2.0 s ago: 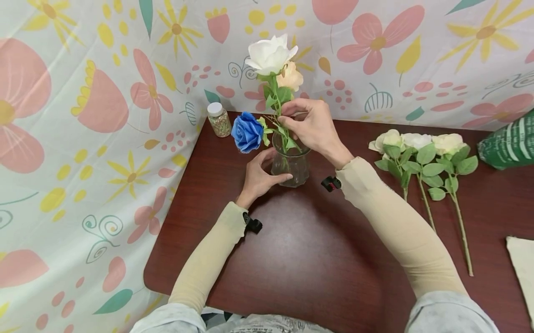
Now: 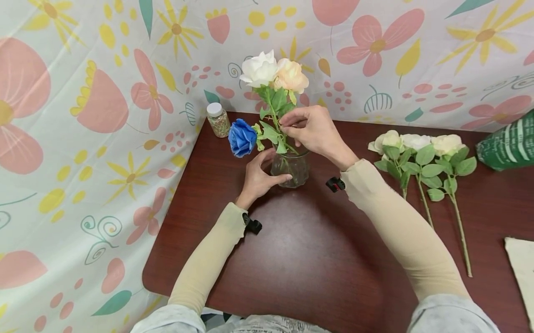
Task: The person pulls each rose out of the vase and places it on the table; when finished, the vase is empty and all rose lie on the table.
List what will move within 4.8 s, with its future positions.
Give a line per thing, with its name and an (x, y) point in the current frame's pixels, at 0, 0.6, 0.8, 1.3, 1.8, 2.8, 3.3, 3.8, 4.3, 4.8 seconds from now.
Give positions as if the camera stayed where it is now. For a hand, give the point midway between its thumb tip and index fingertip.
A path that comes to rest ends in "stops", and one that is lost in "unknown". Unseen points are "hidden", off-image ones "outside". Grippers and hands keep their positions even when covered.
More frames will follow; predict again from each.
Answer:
blue rose: (260, 137) (261, 136) (261, 136) (264, 137) (266, 138) (270, 136) (273, 138) (275, 133) (282, 112) (296, 86)
right hand: (290, 128) (290, 140) (290, 140) (295, 133) (294, 137) (300, 132) (301, 135) (299, 134) (302, 121) (312, 98)

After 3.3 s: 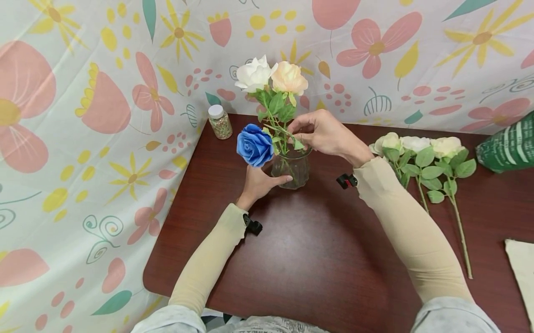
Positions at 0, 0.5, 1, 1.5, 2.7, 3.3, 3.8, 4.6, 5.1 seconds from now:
blue rose: (273, 140) (275, 134) (281, 114) (296, 88) (393, 26) (401, 82) (387, 135) (378, 157) (377, 161)
right hand: (301, 137) (299, 135) (302, 122) (312, 100) (400, 34) (410, 98) (398, 144) (389, 160) (388, 166)

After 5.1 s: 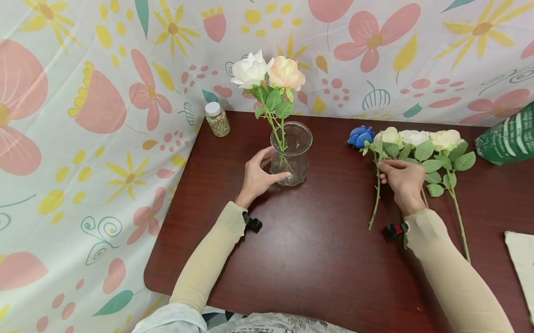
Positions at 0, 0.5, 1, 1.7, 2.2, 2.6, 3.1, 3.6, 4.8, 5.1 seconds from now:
white rose: (266, 107) (266, 107) (266, 107) (266, 107) (266, 107) (266, 107) (267, 107) (267, 109) (291, 87) (302, 82)
right hand: (387, 161) (393, 157) (389, 145) (347, 131) (309, 127) (289, 126) (279, 123) (280, 124) (297, 92) (309, 80)

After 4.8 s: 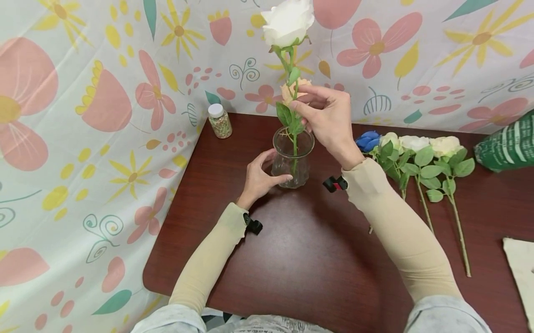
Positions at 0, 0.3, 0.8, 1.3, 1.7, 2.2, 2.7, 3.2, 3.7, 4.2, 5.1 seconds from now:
white rose: (295, 91) (305, 85) (338, 65) (375, 46) (404, 48) (395, 90) (376, 130) (358, 156) (352, 168) (351, 172) (350, 173)
right hand: (300, 95) (313, 84) (345, 62) (384, 41) (413, 40) (407, 81) (384, 123) (367, 151) (360, 163) stops

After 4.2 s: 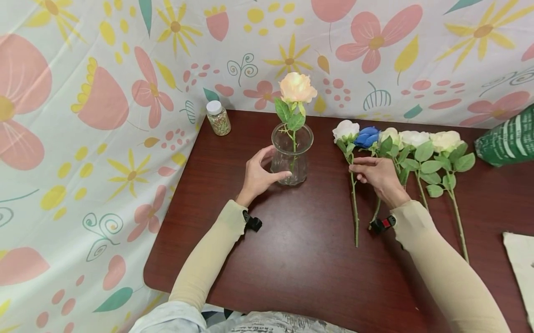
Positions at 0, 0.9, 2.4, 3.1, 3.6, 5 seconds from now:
peach rose: (295, 120) (295, 120) (295, 120) (293, 121) (287, 121) (297, 110)
right hand: (358, 164) (359, 163) (322, 120) (302, 115) (297, 114) (304, 102)

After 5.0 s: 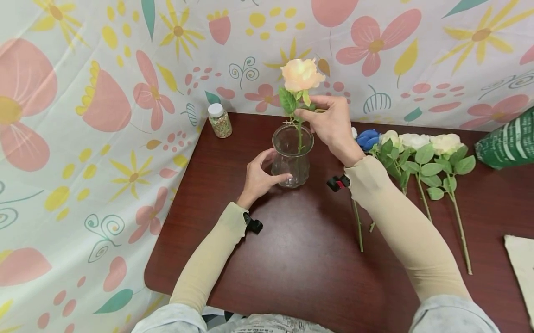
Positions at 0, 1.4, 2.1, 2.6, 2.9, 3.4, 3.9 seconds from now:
peach rose: (298, 112) (352, 81) (384, 83) (365, 117) (347, 140) (330, 158) (325, 163)
right hand: (304, 105) (367, 64) (397, 71) (372, 107) (354, 129) (337, 147) (329, 152)

